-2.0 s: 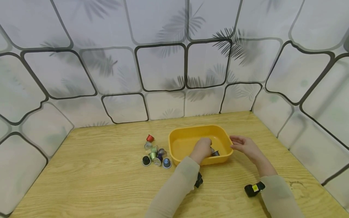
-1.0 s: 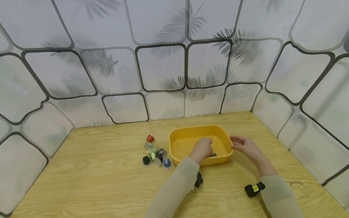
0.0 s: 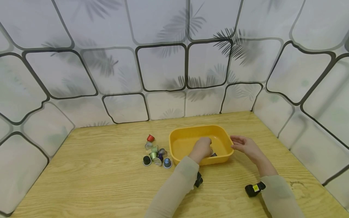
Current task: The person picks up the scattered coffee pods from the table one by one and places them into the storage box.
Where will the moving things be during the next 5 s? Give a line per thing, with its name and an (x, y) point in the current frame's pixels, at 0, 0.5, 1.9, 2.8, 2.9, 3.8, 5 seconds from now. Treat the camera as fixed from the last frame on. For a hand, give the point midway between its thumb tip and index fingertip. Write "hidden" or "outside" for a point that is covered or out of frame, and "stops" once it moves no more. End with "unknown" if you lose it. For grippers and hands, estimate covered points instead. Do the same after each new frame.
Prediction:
left hand: (210, 148) (211, 144) (185, 136) (165, 139) (164, 141) (170, 158) (170, 162)

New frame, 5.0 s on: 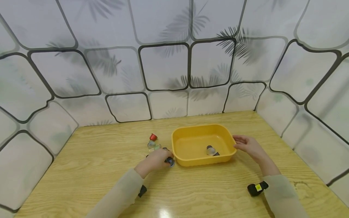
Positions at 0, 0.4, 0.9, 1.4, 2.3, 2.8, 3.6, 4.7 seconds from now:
blue coffee pod: (170, 162) (170, 162) (169, 161) (166, 154) (177, 143) (183, 133) (198, 121) (218, 130)
left hand: (172, 161) (172, 162) (170, 161) (168, 154) (178, 143) (184, 133) (200, 122) (218, 131)

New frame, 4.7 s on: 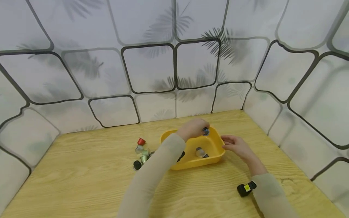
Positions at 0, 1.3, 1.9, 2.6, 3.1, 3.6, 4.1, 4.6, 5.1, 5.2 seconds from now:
blue coffee pod: (206, 131) (208, 140) (207, 142) stops
left hand: (207, 132) (209, 140) (207, 142) (210, 140) (213, 125) (201, 128) (180, 139) (164, 146) (157, 152) (157, 153)

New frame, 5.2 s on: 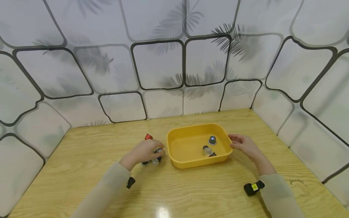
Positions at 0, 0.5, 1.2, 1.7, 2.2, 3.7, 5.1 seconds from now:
dark purple coffee pod: (156, 160) (157, 157) (157, 158) (157, 160) (157, 161) (158, 160) (157, 142)
left hand: (164, 150) (162, 160) (161, 159) (160, 160) (161, 162) (160, 161) (161, 143)

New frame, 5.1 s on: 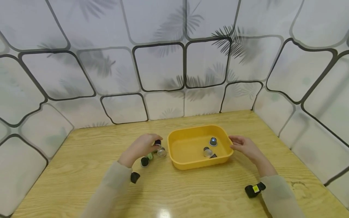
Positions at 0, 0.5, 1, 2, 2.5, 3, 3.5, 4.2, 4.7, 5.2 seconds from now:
dark purple coffee pod: (158, 143) (164, 139) (170, 137) (185, 138) (199, 140) (213, 142) (218, 144) (221, 146) (223, 147) (222, 149)
left hand: (162, 144) (168, 139) (174, 137) (189, 138) (203, 140) (216, 142) (221, 145) (224, 145) (223, 149) (222, 149)

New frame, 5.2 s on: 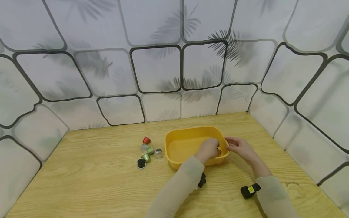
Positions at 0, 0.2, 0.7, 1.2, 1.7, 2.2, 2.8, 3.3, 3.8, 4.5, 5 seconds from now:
left hand: (219, 150) (218, 150) (217, 152) (217, 152) (217, 151) (217, 152) (217, 148) (211, 141) (194, 137) (173, 135) (165, 138)

